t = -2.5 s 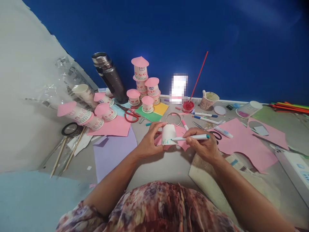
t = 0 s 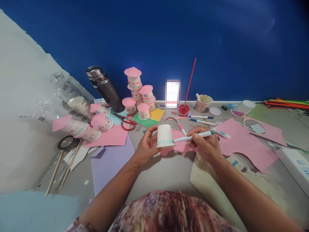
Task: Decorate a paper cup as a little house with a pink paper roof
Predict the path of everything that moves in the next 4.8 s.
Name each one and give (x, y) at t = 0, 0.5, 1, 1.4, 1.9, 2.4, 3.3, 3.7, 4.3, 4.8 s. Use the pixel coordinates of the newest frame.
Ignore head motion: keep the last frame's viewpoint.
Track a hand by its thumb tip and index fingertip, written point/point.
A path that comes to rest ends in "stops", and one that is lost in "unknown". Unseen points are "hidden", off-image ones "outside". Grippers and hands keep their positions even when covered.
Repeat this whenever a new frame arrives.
white paper cup with drawn windows and grass: (165, 136) (166, 138) (166, 137) (166, 138) (166, 137) (166, 137) (165, 136) (165, 135) (164, 134) (170, 140)
white marker with teal end: (193, 137) (191, 141) (192, 141) (193, 139) (194, 138) (193, 137) (195, 136) (195, 136) (198, 130) (180, 133)
left hand: (165, 149)/(160, 128) (166, 150)/(161, 129) (167, 150)/(160, 129) (168, 151)/(161, 129) (166, 149)/(160, 128) (167, 150)/(160, 128) (165, 149)/(160, 127) (165, 149)/(159, 127) (164, 149)/(159, 126) (167, 157)/(164, 128)
right hand: (191, 134)/(186, 138) (186, 141)/(184, 144) (188, 139)/(185, 143) (189, 137)/(186, 140) (191, 136)/(187, 140) (191, 135)/(187, 139) (193, 134)/(188, 138) (193, 133)/(188, 138) (195, 129)/(188, 128) (171, 156)/(172, 132)

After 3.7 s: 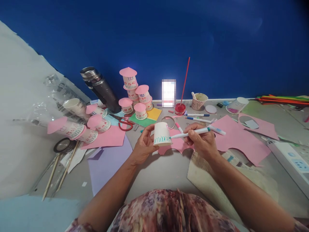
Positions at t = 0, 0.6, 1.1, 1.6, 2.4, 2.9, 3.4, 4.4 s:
white paper cup with drawn windows and grass: (162, 134) (160, 133) (166, 138) (159, 136) stops
white marker with teal end: (190, 133) (193, 127) (176, 131) (183, 133) (178, 145) (181, 141) (183, 142) (186, 138)
left hand: (162, 147)/(156, 126) (161, 147)/(156, 125) (164, 155)/(160, 127) (161, 146)/(158, 126) (165, 150)/(159, 129) (164, 149)/(159, 129) (163, 148)/(158, 128) (162, 148)/(158, 129)
right hand: (188, 131)/(184, 135) (190, 126)/(184, 126) (168, 154)/(168, 130) (176, 143)/(173, 132) (172, 146)/(171, 148) (175, 143)/(173, 144) (176, 142)/(176, 145) (180, 138)/(178, 141)

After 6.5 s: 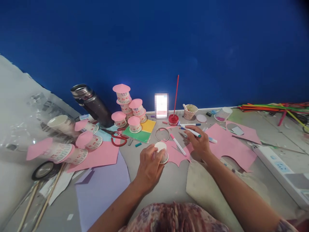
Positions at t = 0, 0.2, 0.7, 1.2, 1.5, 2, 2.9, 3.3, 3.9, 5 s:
white paper cup with drawn windows and grass: (161, 152) (162, 153) (162, 153) (162, 153) (162, 153) (162, 153) (163, 151) (163, 149) (157, 142) (156, 145)
white marker with teal end: (191, 131) (193, 128) (189, 131) (178, 143) (175, 147) (179, 148) (191, 128) (191, 128) (187, 130) (187, 130)
teal marker cap: (138, 145) (138, 145) (140, 145) (146, 144) (154, 147) (159, 149) (182, 126) (181, 126) (178, 128) (178, 128)
long red paintbrush: (176, 96) (176, 96) (176, 96) (176, 96) (176, 96) (176, 96) (176, 96) (176, 96) (176, 96) (185, 109)
left hand: (161, 160)/(164, 150) (156, 158)/(153, 144) (140, 147)/(143, 147) (145, 143)/(144, 143) (153, 145)/(152, 147) (164, 150)/(163, 149) (165, 165)/(166, 152) (160, 158)/(164, 145) (152, 150)/(149, 134) (154, 155)/(150, 137)
right hand: (186, 129)/(184, 127) (190, 126)/(188, 126) (186, 129)/(184, 131) (181, 142)/(176, 141) (176, 150)/(171, 148) (178, 148)/(172, 149) (192, 129)/(190, 127) (192, 129)/(190, 128) (197, 125)/(194, 126) (179, 110)/(178, 114)

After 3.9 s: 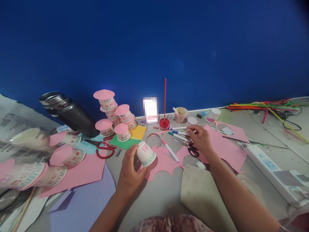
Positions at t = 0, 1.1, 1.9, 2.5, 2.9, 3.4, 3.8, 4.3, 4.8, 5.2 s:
white paper cup with drawn windows and grass: (146, 154) (145, 157) (146, 156) (145, 155) (144, 148) (141, 151) (137, 154) (141, 159) (133, 152) (126, 150)
long red paintbrush: (165, 99) (175, 116) (183, 117) (185, 115) (195, 110) (182, 122) (176, 144) (164, 160) (183, 138) (179, 131)
left hand: (143, 162)/(138, 145) (145, 168)/(140, 148) (148, 164)/(141, 148) (147, 164)/(140, 147) (145, 161)/(135, 140) (146, 165)/(134, 144) (144, 173)/(140, 144) (142, 179)/(137, 144) (137, 163)/(128, 142) (131, 160)/(120, 141)
right hand: (189, 130)/(186, 131) (169, 116)/(169, 120) (176, 117)/(175, 123) (177, 115)/(176, 123) (189, 108)/(188, 113) (186, 116)/(183, 121) (162, 142)/(159, 130) (152, 173)/(147, 144) (178, 131)/(166, 134) (181, 124)/(171, 126)

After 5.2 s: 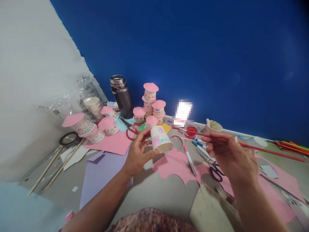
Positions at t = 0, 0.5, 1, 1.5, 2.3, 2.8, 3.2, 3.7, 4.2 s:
white paper cup with drawn windows and grass: (161, 139) (165, 146) (167, 148) stops
long red paintbrush: (232, 142) (228, 146) stops
left hand: (160, 149)/(153, 129) (163, 160)/(159, 134) (163, 162)/(161, 136) (163, 162)/(160, 135) (163, 165)/(161, 137) stops
right hand: (229, 137)/(212, 135) (220, 143)/(212, 145) (215, 143)/(207, 146) (217, 142)/(209, 144) (219, 142)/(211, 144) (218, 142)/(210, 145) (218, 142)/(211, 145) (220, 144)/(213, 145) (222, 143)/(214, 145)

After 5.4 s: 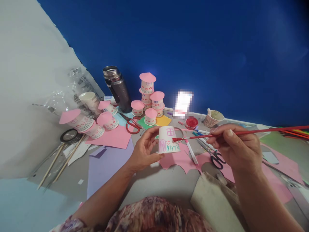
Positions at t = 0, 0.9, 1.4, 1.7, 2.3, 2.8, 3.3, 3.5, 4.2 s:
long red paintbrush: (237, 133) (238, 133) (241, 133) (239, 133) (240, 135) (242, 135) (244, 134) (244, 134) (247, 133)
right hand: (224, 130)/(215, 133) (227, 131)/(217, 133) (230, 130)/(219, 132) (230, 130)/(219, 133) (229, 132)/(218, 135) (235, 131)/(223, 133) (233, 130)/(222, 133) (232, 132)/(220, 134) (235, 130)/(223, 132)

